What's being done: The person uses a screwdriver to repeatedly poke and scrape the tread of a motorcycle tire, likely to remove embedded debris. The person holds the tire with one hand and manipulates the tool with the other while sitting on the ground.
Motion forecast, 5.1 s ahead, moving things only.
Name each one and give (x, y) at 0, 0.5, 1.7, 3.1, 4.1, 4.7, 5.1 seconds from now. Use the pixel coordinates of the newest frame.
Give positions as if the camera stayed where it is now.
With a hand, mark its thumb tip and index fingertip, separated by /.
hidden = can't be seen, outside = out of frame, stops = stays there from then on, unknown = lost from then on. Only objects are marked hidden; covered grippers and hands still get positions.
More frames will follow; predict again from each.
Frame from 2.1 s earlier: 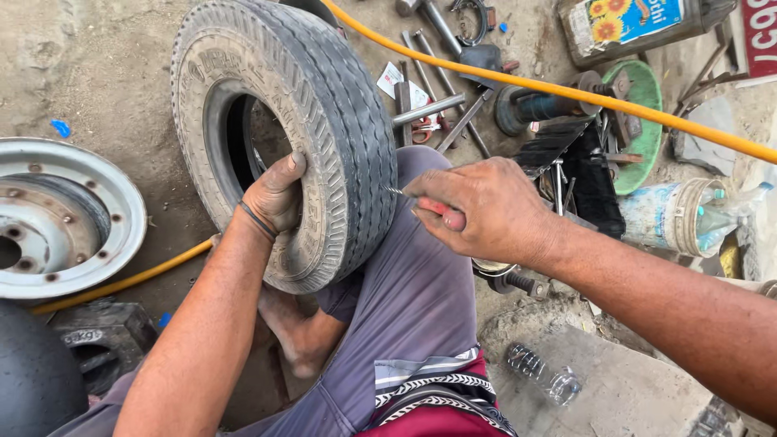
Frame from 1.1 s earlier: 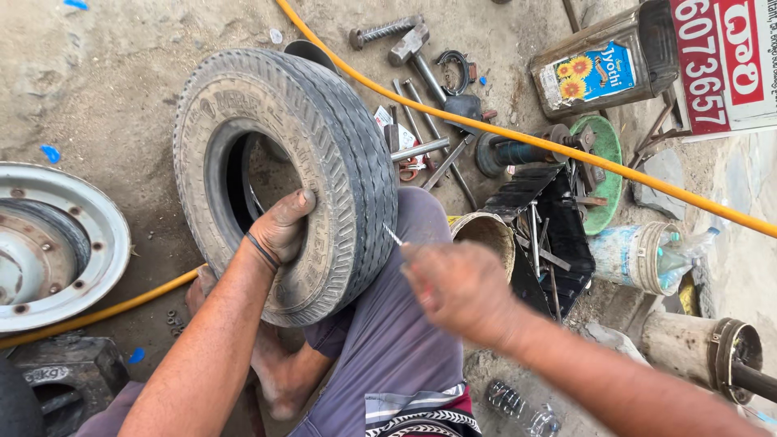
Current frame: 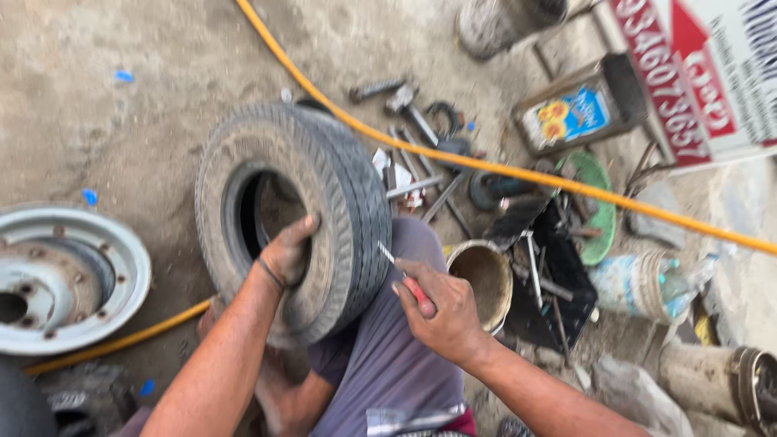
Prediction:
red-handled screwdriver: (408, 282) (412, 277) (382, 271) (410, 209) (381, 296) (416, 227) (407, 232)
left hand: (314, 215)/(351, 213) (307, 214)/(343, 210) (309, 221)/(344, 214) (304, 231)/(345, 219) (310, 222)/(344, 215) (308, 218)/(344, 212) (308, 216)/(343, 215)
right hand: (396, 288)/(399, 264) (401, 285)/(402, 262) (377, 309)/(387, 292) (404, 229)/(401, 214) (388, 286)/(396, 275) (417, 244)/(408, 232) (405, 245)/(402, 234)

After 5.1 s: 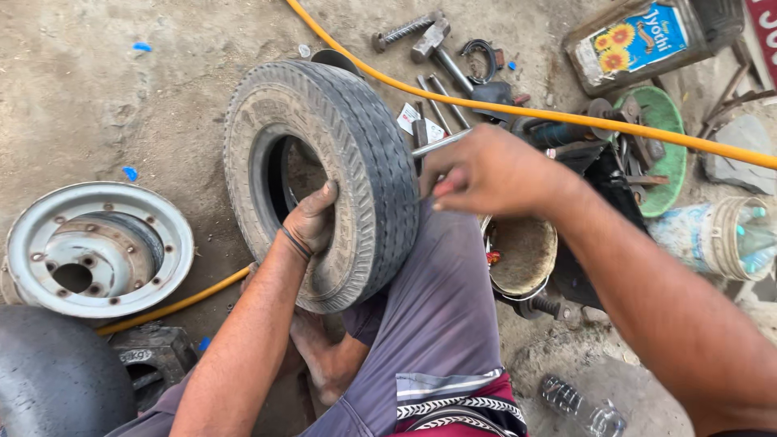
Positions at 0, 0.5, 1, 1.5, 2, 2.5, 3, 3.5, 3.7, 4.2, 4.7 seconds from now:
red-handled screwdriver: (439, 191) (412, 234) (457, 199) (441, 216) (424, 235) (451, 203) (447, 234) (441, 179) (464, 172) (432, 170) (441, 179)
left hand: (332, 178)/(371, 176) (331, 176)/(371, 171) (329, 169)/(367, 164) (333, 166)/(368, 162) (334, 164)/(373, 160) (334, 168)/(373, 163) (334, 174)/(373, 166) (345, 172)/(379, 173) (344, 171)/(380, 172) (351, 174)/(384, 173) (347, 181)/(381, 175)
right hand: (437, 205)/(434, 193) (413, 263)/(417, 251) (444, 214)/(449, 205) (419, 192)/(420, 181) (420, 249)/(427, 236) (438, 214)/(448, 196) (434, 240)/(442, 226) (432, 201)/(428, 181) (459, 193)/(457, 185) (437, 191)/(437, 173) (440, 197)/(439, 185)

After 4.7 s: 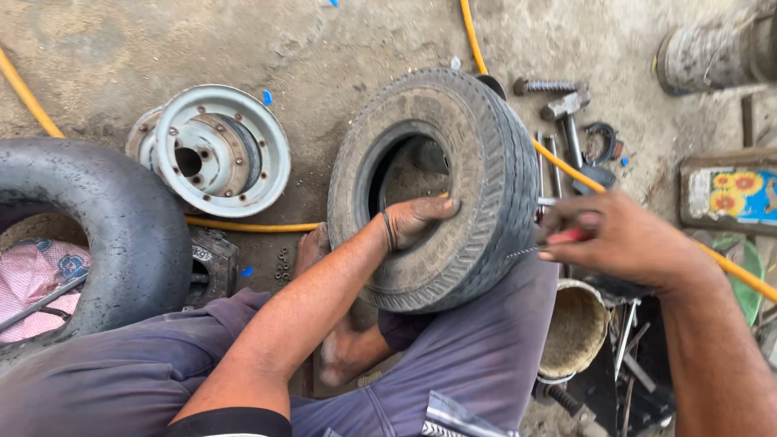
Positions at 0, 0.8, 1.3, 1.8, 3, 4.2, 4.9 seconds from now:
red-handled screwdriver: (555, 239) (537, 303) (521, 264) (540, 306) (536, 295) (546, 270) (521, 298)
left hand: (460, 198)/(483, 206) (444, 196)/(473, 200) (444, 195)/(470, 206) (448, 200)/(474, 203) (465, 192)/(492, 205) (454, 186)/(481, 191) (454, 190)/(479, 199)
right hand: (546, 254)/(548, 243) (520, 306)/(531, 295) (526, 264)/(536, 259) (526, 304)/(538, 299) (521, 292)/(534, 286) (535, 274)/(547, 265) (507, 301)/(522, 291)

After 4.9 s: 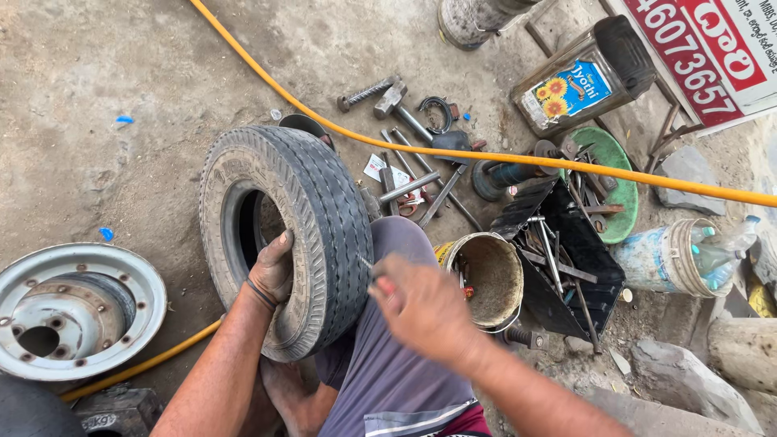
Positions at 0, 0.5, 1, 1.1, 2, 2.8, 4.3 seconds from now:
small worn rubber tire: (287, 242) (284, 245) (288, 236) (284, 238) (217, 251) (222, 210) (230, 209)
red-handled screwdriver: (381, 283) (379, 224) (363, 283) (357, 278) (273, 213) (287, 203) hidden
left hand: (290, 225)/(331, 217) (284, 226)/(327, 217) (295, 218)/(331, 213) (300, 218)/(328, 214) (151, 221)/(204, 202) (187, 210)/(202, 185) (188, 216)/(204, 201)
right hand: (372, 293)/(380, 276) (375, 229)/(376, 218) (367, 280)/(375, 270) (377, 254)/(385, 242) (265, 218)/(268, 202) (284, 211)/(283, 202) (289, 201)/(278, 192)

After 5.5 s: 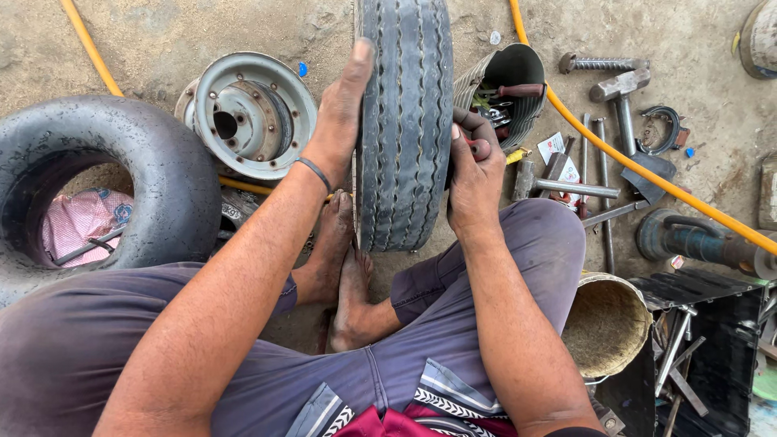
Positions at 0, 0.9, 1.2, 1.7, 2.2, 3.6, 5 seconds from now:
small worn rubber tire: (403, 119) (418, 131) (416, 134) (400, 126) (415, 131) (409, 134) (403, 132)
left hand: (356, 49)/(400, 72) (363, 68)/(420, 87) (359, 73)/(417, 92) (340, 84)/(399, 92) (360, 78)/(424, 94) (352, 83)/(403, 94) (340, 68)/(395, 88)

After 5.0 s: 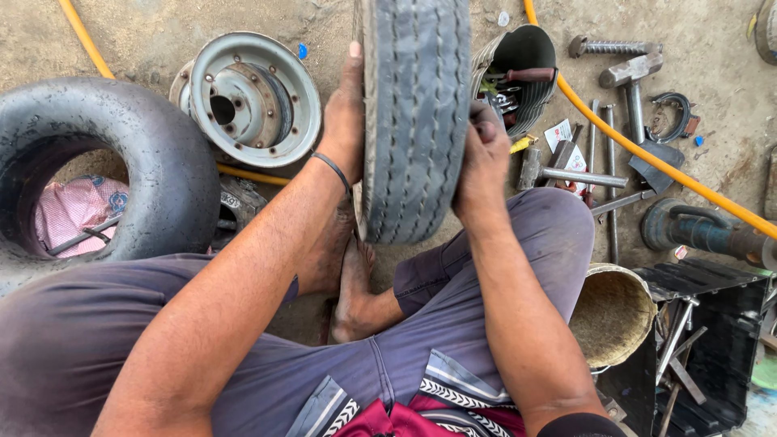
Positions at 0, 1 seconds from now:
left hand: (348, 46)/(404, 69) (355, 29)/(401, 45)

